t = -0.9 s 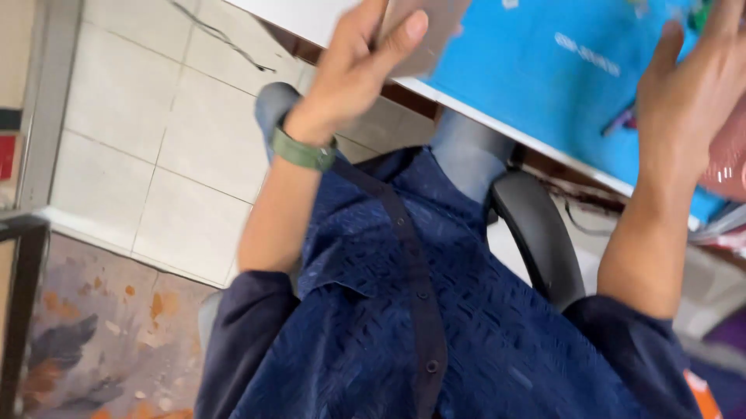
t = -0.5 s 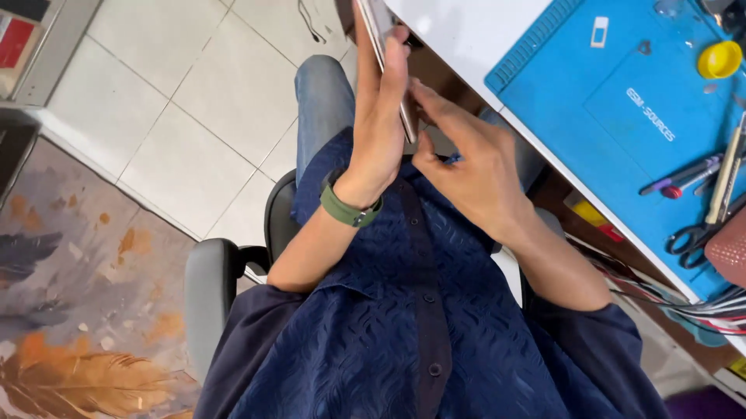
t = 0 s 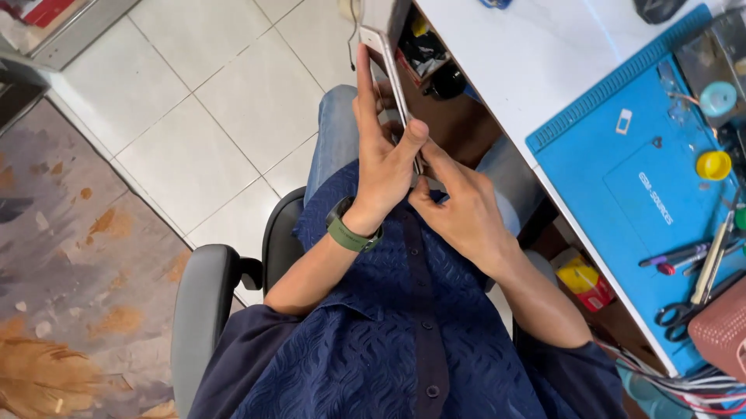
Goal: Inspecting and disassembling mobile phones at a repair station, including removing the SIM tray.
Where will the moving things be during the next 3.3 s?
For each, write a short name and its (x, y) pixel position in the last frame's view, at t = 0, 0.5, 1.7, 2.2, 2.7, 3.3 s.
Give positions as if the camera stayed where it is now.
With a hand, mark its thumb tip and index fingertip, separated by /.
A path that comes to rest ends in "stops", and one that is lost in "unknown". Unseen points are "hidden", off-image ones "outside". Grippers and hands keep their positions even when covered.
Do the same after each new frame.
white and gold smartphone: (390, 95) (381, 108) (362, 143) (318, 190) (328, 243) (342, 244)
left hand: (419, 125)/(358, 54) (406, 135)/(346, 73) (387, 195)/(328, 106) (342, 249)/(281, 167) (347, 295)/(293, 225) (355, 297)/(312, 222)
right hand: (423, 179)/(419, 135) (414, 184)/(404, 141) (392, 153)/(370, 97) (347, 189)/(320, 155) (347, 236)/(331, 216) (361, 235)/(348, 218)

